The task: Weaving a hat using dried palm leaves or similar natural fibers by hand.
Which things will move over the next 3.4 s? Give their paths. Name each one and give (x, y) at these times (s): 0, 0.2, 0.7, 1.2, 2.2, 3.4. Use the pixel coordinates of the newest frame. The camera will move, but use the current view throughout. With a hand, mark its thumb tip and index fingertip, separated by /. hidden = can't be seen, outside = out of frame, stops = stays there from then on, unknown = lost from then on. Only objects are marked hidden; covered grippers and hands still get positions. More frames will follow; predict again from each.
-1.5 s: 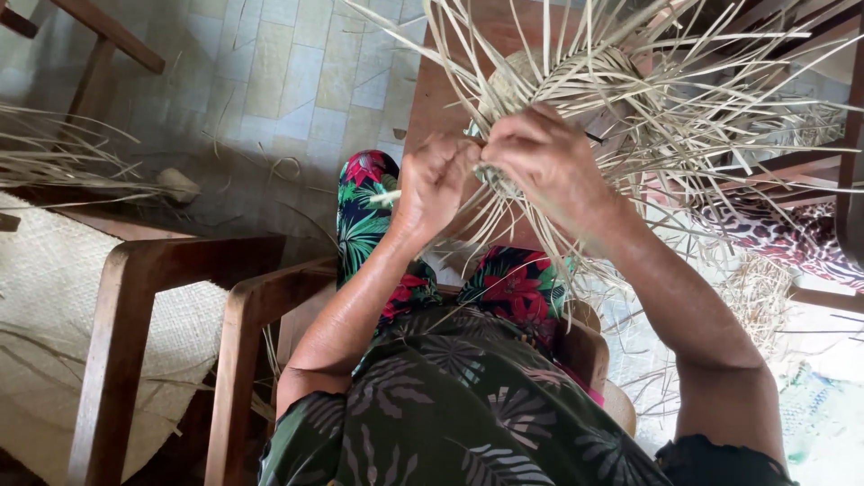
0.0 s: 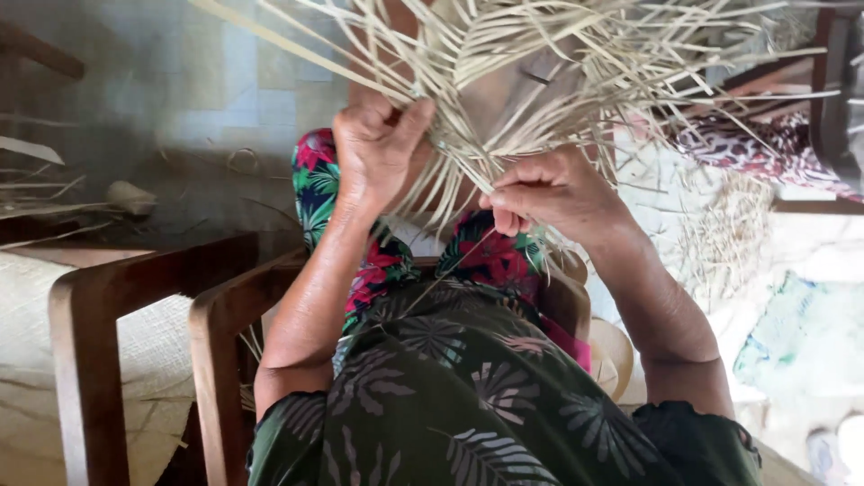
left hand: (428, 106)/(393, 147) (427, 106)/(378, 148) (423, 107)/(374, 143) (426, 107)/(412, 133) (417, 121)/(413, 129) (404, 125)/(400, 132)
right hand: (493, 199)/(489, 209) (538, 221)/(522, 228) (609, 289)/(595, 290) (543, 261)/(554, 265) (443, 133)/(441, 110) (401, 118)/(416, 118)

